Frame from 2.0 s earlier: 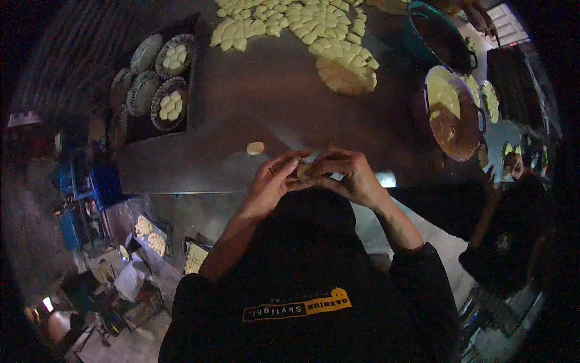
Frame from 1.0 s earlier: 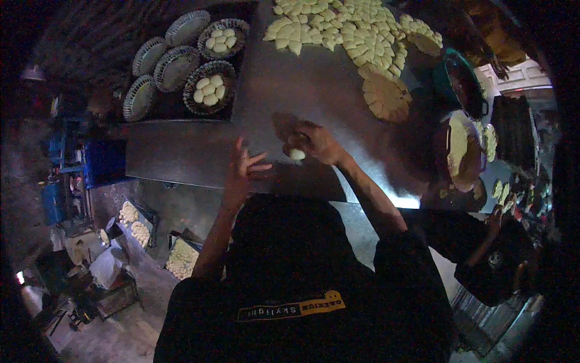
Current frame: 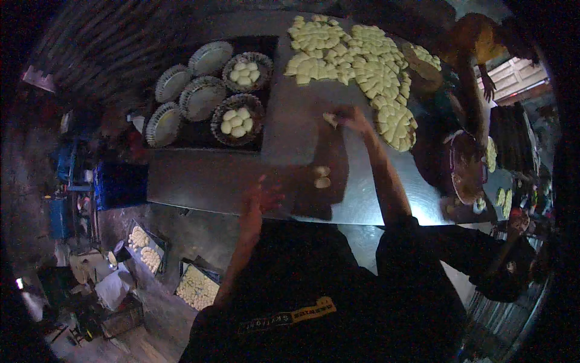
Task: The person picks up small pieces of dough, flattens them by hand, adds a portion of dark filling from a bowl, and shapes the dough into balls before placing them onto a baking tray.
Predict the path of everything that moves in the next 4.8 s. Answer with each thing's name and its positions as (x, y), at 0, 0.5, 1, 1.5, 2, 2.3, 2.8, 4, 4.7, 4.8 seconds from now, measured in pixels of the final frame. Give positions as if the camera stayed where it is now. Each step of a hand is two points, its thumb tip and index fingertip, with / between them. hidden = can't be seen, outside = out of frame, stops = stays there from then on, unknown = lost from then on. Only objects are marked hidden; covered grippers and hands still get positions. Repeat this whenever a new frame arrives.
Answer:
small pale dough piece: (330, 119) (419, 191) (446, 225) (465, 146) (450, 162) (458, 166) (353, 187) (394, 204) (354, 213) (332, 212)
left hand: (255, 191)/(264, 178) (397, 205)/(399, 182) (426, 246)/(437, 218) (380, 196)/(354, 159) (324, 177)/(307, 158) (358, 174)/(357, 155) (318, 179)/(327, 173) (368, 199)/(368, 194) (341, 214)/(338, 199) (326, 213)/(323, 200)
right hand: (335, 117)/(331, 111) (402, 199)/(408, 189) (421, 226)/(413, 223) (458, 124)/(456, 133) (441, 156)/(442, 143) (454, 156)/(452, 157) (359, 173)/(345, 174) (388, 210)/(387, 194) (353, 215)/(346, 205) (338, 220)/(331, 215)

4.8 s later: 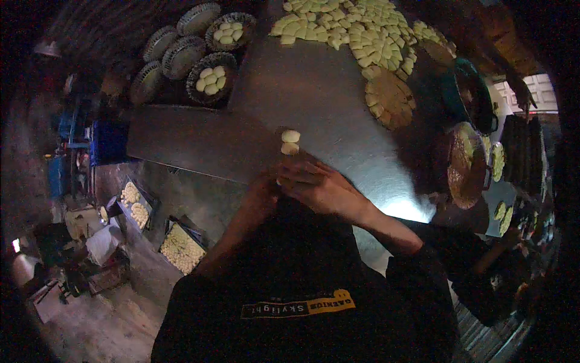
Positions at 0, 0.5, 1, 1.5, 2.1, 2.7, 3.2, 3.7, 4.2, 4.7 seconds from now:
small pale dough piece: (282, 181) (277, 139) stops
small pale dough piece: hidden (287, 40) (288, 33) (273, 135) (413, 222) (455, 174) (450, 179) (335, 148) (321, 173) (355, 183)
left hand: (288, 183)/(289, 168) (206, 150)/(211, 140) (185, 152)/(188, 140) (263, 138)/(265, 127) (397, 244)/(412, 220) (399, 210)/(387, 144) (355, 183)/(355, 152) (315, 148)/(322, 148) (315, 163)/(320, 162) (341, 171)/(345, 168)
right hand: (296, 192)/(287, 186) (283, 139)/(278, 140) (289, 38)/(294, 34) (271, 144)/(269, 122) (385, 217)/(384, 207) (451, 164)/(453, 163) (443, 165)/(448, 156) (334, 153)/(337, 135) (328, 195)/(326, 181) (359, 190)/(359, 172)

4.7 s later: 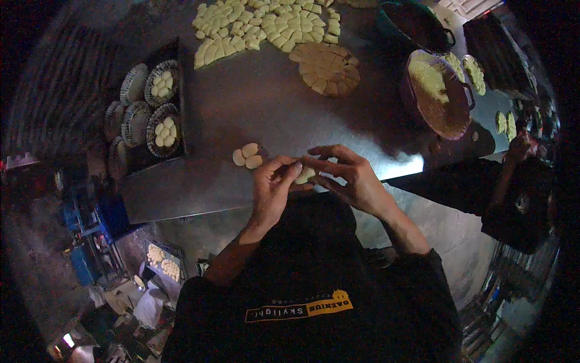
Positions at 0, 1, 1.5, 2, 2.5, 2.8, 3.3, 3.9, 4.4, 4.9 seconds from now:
small pale dough piece: (304, 173) (254, 171) (252, 156) (242, 144) stops
small pale dough piece: hidden hidden (245, 46) (262, 39) (261, 146) (371, 142) (383, 205) (422, 106) (377, 112) (261, 148)
left hand: (297, 165)/(302, 160) (243, 160)/(249, 153) (255, 168)/(249, 157) (212, 182)/(203, 172) (268, 156)/(268, 143) (347, 155)/(346, 135) (386, 226)/(400, 190) (324, 169)/(289, 127) (287, 167)/(294, 151) (261, 162)/(262, 146)
right hand: (321, 176)/(310, 160) (270, 172)/(255, 165) (254, 140)/(245, 134) (268, 46)/(268, 38) (275, 156)/(274, 140) (364, 151)/(376, 132) (367, 200)/(358, 197) (420, 92)/(418, 95) (384, 97)/(370, 108) (278, 154)/(267, 138)

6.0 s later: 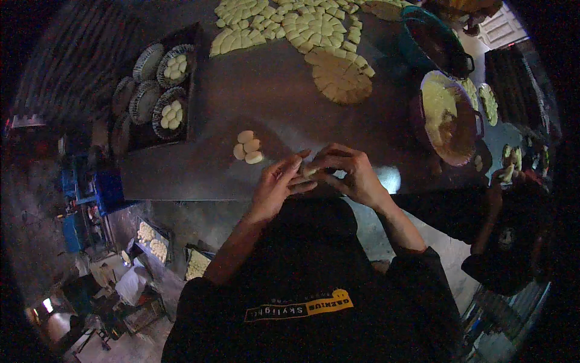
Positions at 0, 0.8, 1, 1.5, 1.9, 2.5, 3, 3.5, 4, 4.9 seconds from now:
small pale dough piece: (306, 169) (260, 148) (259, 136) stops
small pale dough piece: hidden hidden hidden (298, 49) (289, 69) (344, 153) (353, 215) (419, 128) (435, 130) (278, 166)
left hand: (296, 162)/(305, 156) (255, 142)/(257, 131) (250, 134)/(249, 119) (222, 146)/(218, 132) (217, 160)/(219, 147) (339, 162)/(342, 148) (378, 238)/(399, 200) (327, 182)/(301, 130) (286, 178)/(293, 153) (270, 163)/(273, 148)
right hand: (321, 177)/(314, 166) (269, 151)/(263, 143) (262, 136)/(261, 127) (306, 63)/(309, 57) (295, 70)/(294, 65) (342, 170)/(353, 151) (369, 214)/(357, 207) (423, 117)/(423, 114) (432, 117)/(435, 109) (293, 183)/(285, 166)

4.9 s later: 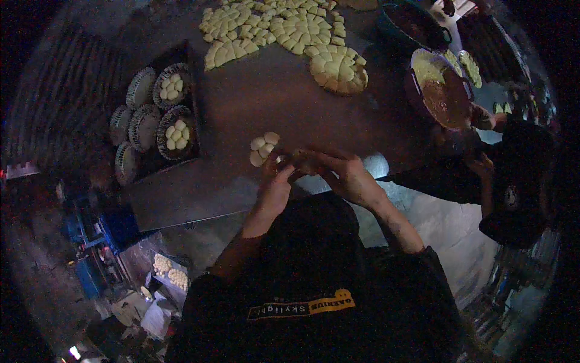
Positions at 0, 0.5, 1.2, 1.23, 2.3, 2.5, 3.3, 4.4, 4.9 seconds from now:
small oval dough ball: (269, 162) (269, 162) (269, 162) (269, 162) (269, 155) (279, 146) (148, 136) stops
small pale dough piece: (266, 150) (266, 150) (266, 150) (266, 150) (265, 144) (277, 136) (146, 130) stops
small pale dough piece: (256, 159) (256, 159) (256, 159) (256, 159) (255, 153) (266, 144) (141, 135) stops
small pale dough piece: (257, 143) (257, 143) (257, 143) (257, 143) (255, 140) (265, 133) (143, 125) stops
small pale dough piece: (271, 138) (271, 138) (271, 138) (271, 138) (268, 133) (280, 129) (149, 120) stops
small pale dough piece: (299, 163) (326, 164) (317, 186) (309, 186) (280, 145) (290, 136) (152, 127) stops
small pale dough piece: hidden hidden hidden hidden hidden hidden hidden (362, 76) (393, 169)
left hand: (292, 162)/(291, 148) (327, 163)/(325, 154) (319, 183)/(318, 172) (313, 182)/(314, 172) (241, 126)/(245, 116) (213, 163)/(220, 152) (161, 224)/(169, 212) (297, 132)/(301, 120) (405, 172)/(408, 153)
right hand: (321, 175)/(310, 160) (346, 161)/(341, 153) (328, 187)/(319, 175) (325, 188)/(315, 175) (265, 160)/(264, 135) (264, 148)/(264, 130) (147, 112)/(151, 100) (365, 73)/(363, 68) (394, 167)/(394, 153)

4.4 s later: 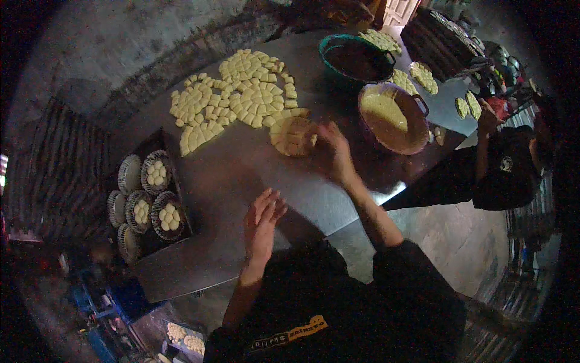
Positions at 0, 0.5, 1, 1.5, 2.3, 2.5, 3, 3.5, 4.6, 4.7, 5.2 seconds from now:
small pale dough piece: (313, 139) (354, 216) (359, 203) (386, 135) (268, 213) (262, 221) (289, 228) (303, 214) (252, 238) stops
left hand: (265, 206)/(268, 194) (367, 215)/(367, 197) (382, 216)/(356, 170) (326, 222)/(289, 194) (266, 228)/(266, 218) (262, 226)/(261, 218) (287, 228)/(287, 221) (292, 212)/(299, 209) (233, 239)/(224, 224) (252, 248)/(244, 231) (252, 240)/(240, 225)
right hand: (314, 136)/(312, 131) (359, 212)/(356, 199) (374, 178)/(367, 183) (380, 131)/(377, 127) (273, 216)/(267, 209) (274, 225)/(260, 216) (300, 226)/(300, 220) (313, 216)/(303, 207) (263, 238)/(254, 227) (269, 218)/(264, 208) (300, 114)/(302, 106)

